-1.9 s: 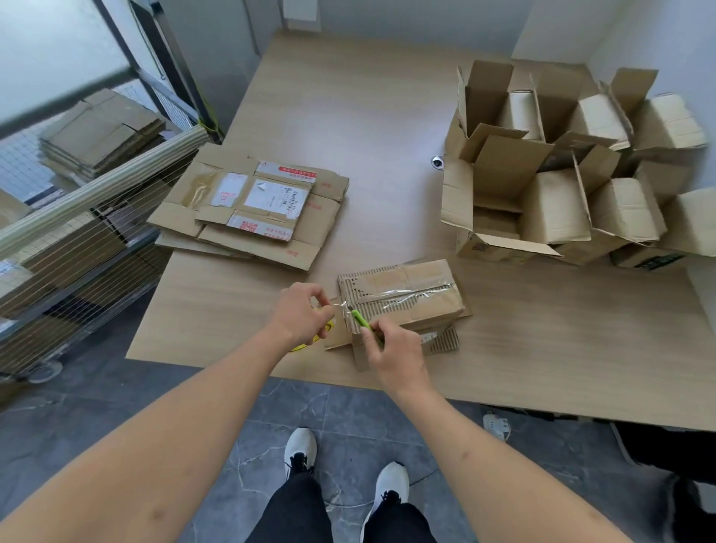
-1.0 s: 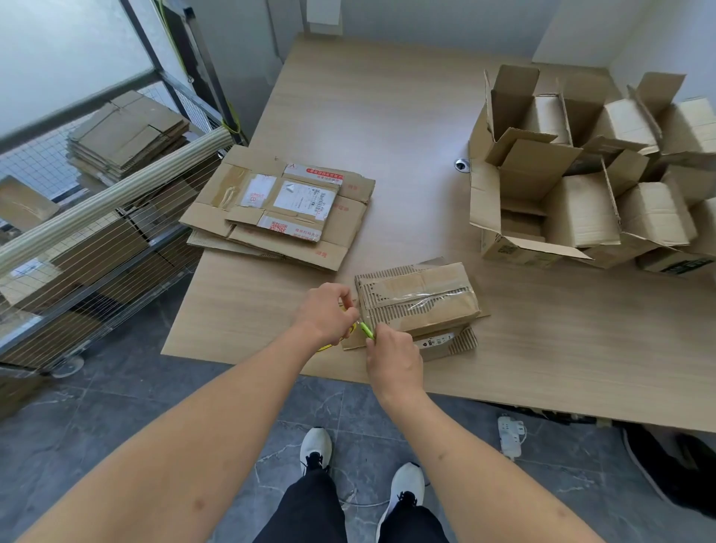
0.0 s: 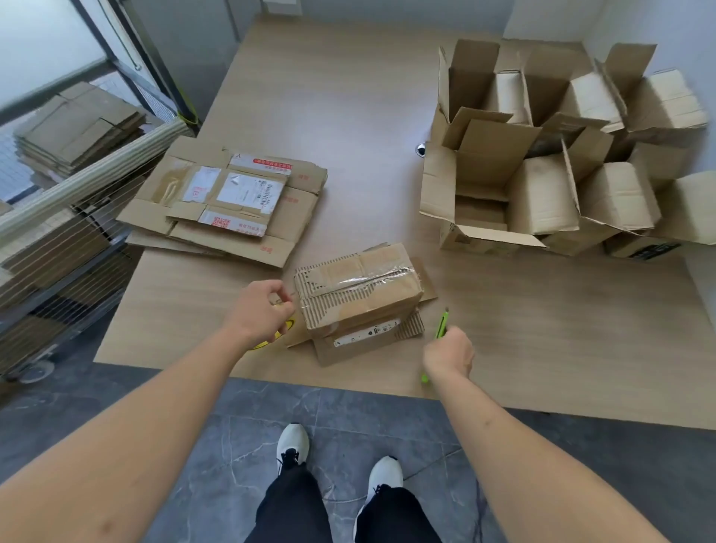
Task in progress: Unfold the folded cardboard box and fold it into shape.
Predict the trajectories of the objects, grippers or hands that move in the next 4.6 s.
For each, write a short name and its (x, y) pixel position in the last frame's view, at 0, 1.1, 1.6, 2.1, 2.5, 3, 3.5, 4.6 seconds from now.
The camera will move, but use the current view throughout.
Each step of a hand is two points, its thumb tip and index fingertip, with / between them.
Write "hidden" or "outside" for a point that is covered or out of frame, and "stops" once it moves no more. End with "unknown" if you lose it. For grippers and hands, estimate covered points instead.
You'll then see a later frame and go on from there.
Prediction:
small taped cardboard box: (358, 300) (352, 292) (343, 283) (347, 275) (347, 275) (347, 275) (347, 283) (351, 284)
yellow tape roll: (273, 333) hidden (235, 302) (271, 302) (288, 303) (288, 321) (283, 316) (295, 317)
green utility knife: (437, 341) (432, 320) stops
left hand: (289, 305)/(287, 308) (276, 327)/(271, 326) (265, 288)/(263, 287) (291, 284)/(286, 286) (306, 286)/(309, 288) (314, 308)/(324, 274) (305, 317)/(326, 287) (309, 321)/(325, 289)
right hand: (439, 346)/(440, 342) (303, 313)/(342, 281) (324, 338)/(330, 281) (291, 288)/(300, 281) (314, 290)/(313, 284) (351, 309)/(353, 307) (383, 332)/(384, 333) (379, 337)/(377, 337)

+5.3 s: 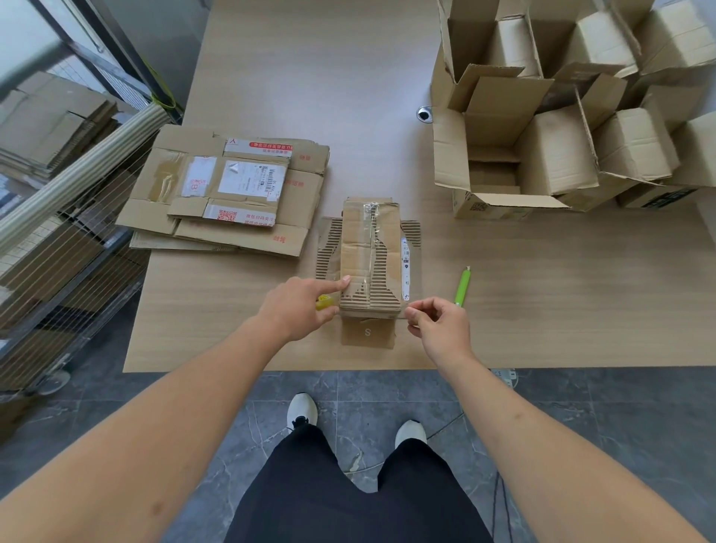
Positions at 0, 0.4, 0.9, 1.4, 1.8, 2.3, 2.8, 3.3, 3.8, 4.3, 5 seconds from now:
yellow tape roll: (323, 301) (324, 301) (337, 306) (332, 304) (303, 297) (315, 290) (314, 294) (310, 298) (309, 299) (311, 299) (315, 301)
green utility knife: (462, 290) (462, 290) (462, 290) (462, 290) (462, 290) (462, 290) (443, 299) (350, 315) (342, 328) (417, 314) (431, 277)
left hand: (338, 304)/(348, 275) (338, 304)/(348, 276) (353, 303)/(351, 270) (347, 310)/(354, 276) (320, 299)/(319, 288) (331, 287)/(329, 291) (331, 289)/(329, 294) (327, 297)/(324, 302) (324, 297)/(320, 303) (323, 294)/(320, 299) (326, 290)/(323, 297)
right hand: (410, 313)/(409, 312) (418, 305)/(416, 303) (401, 304)/(398, 316) (365, 305)/(353, 294) (367, 296)/(355, 289) (419, 276)/(420, 266) (439, 309)/(449, 300) (348, 317)/(356, 320) (343, 332)/(352, 334) (418, 319)/(417, 320) (435, 283)/(443, 267)

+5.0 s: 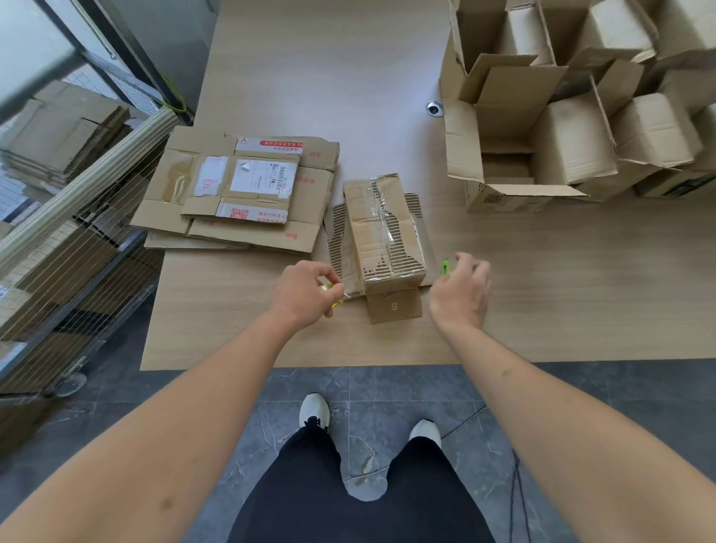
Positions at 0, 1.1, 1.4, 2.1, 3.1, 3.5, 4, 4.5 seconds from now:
small taped cardboard box: (383, 240) (381, 243) (398, 256) (408, 278) (384, 259) (387, 267) (387, 267) (384, 260)
yellow tape roll: (330, 296) (313, 289) (341, 282) (357, 289) (329, 291) (348, 284) (342, 312) (331, 291)
green utility knife: (446, 270) (498, 275) stops
left hand: (340, 285)/(337, 291) (322, 283)/(321, 289) (353, 272)/(350, 276) (362, 269)/(362, 274) (324, 289)/(337, 285) (345, 282)/(360, 273) (351, 309)/(358, 271) (354, 294)/(362, 261)
right hand: (451, 275)/(459, 259) (377, 288)/(382, 266) (408, 299)/(395, 264) (454, 306)/(444, 290) (378, 287)/(363, 269) (361, 269)/(366, 271) (419, 281)/(420, 287) (425, 294)/(424, 298)

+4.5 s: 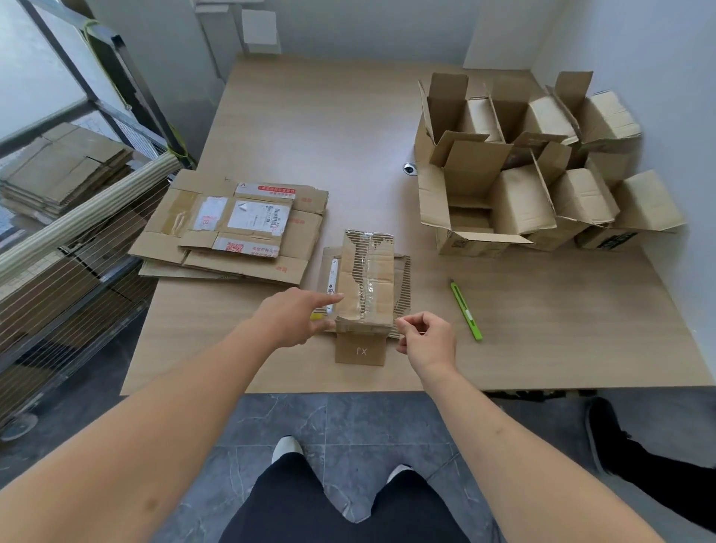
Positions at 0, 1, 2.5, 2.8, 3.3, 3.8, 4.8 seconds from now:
small taped cardboard box: (366, 290) (366, 288) (365, 284) (370, 282) (373, 277) stops
green utility knife: (465, 310) (465, 310) (465, 310) (465, 310) (459, 297) (439, 312) (352, 325)
left hand: (339, 320)/(346, 292) (341, 318)/(346, 296) (321, 323)/(332, 292) (328, 314)/(324, 308) (337, 308)/(334, 310) (342, 306)/(339, 310) (330, 308)/(329, 313)
right hand: (401, 322)/(400, 326) (397, 328)/(398, 329) (375, 329)/(366, 334) (371, 326)/(370, 325) (439, 328)/(450, 302) (439, 329)/(446, 316) (358, 330)/(357, 339)

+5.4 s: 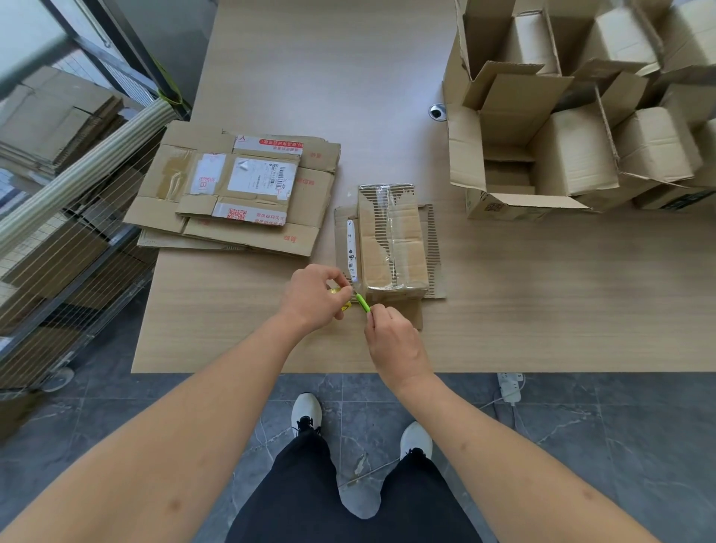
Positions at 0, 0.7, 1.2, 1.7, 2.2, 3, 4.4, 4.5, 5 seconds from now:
yellow tape roll: (339, 298) (344, 294) (344, 285) (341, 290) (330, 290) (334, 289) (355, 252) (352, 252) (336, 263)
green utility knife: (365, 306) (378, 314) (472, 278) (473, 281) stops
left hand: (350, 287)/(348, 293) (364, 292)/(360, 297) (361, 282)/(360, 287) (355, 282)/(354, 286) (344, 286)/(342, 290) (345, 267)/(345, 270) (376, 238)/(364, 240) (371, 237)/(343, 233) (346, 259)/(350, 254)
right hand: (373, 318)/(374, 327) (385, 320)/(393, 330) (465, 302)/(475, 271) (447, 266)/(447, 251) (358, 288)/(375, 268) (348, 267)/(344, 255) (378, 240)/(371, 238) (381, 242)/(372, 240) (371, 257)/(377, 251)

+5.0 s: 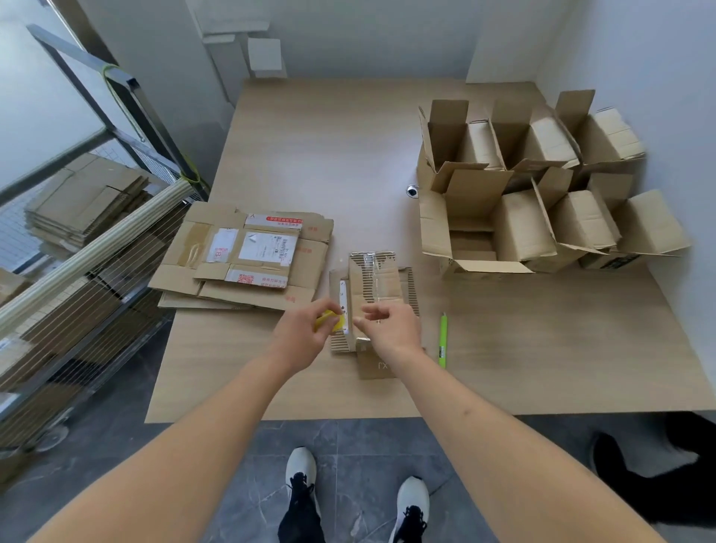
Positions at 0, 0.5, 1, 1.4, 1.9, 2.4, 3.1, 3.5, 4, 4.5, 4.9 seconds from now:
small taped cardboard box: (375, 302) (375, 302) (377, 304) (377, 305) (377, 304) (392, 322) (406, 324) (396, 321) (387, 319) (380, 317) (381, 314)
yellow tape roll: (329, 321) (289, 339) (294, 342) stops
left hand: (336, 319)/(340, 315) (300, 357)/(309, 335) (359, 347)/(365, 337) (356, 348)/(363, 337) (350, 332)/(367, 318) (351, 330)/(375, 309) (367, 370)/(376, 342) (365, 383)/(371, 349) (345, 356)/(361, 338) (354, 361)/(361, 351) (359, 363)/(366, 349)
right hand: (356, 317)/(362, 312) (377, 359)/(374, 353) (393, 352)/(386, 341) (405, 349)/(402, 330) (373, 346)/(403, 313) (413, 362)/(423, 315) (427, 351)/(412, 320) (381, 374)/(393, 349) (382, 373)/(389, 349) (405, 371)/(395, 346) (412, 356)/(399, 332)

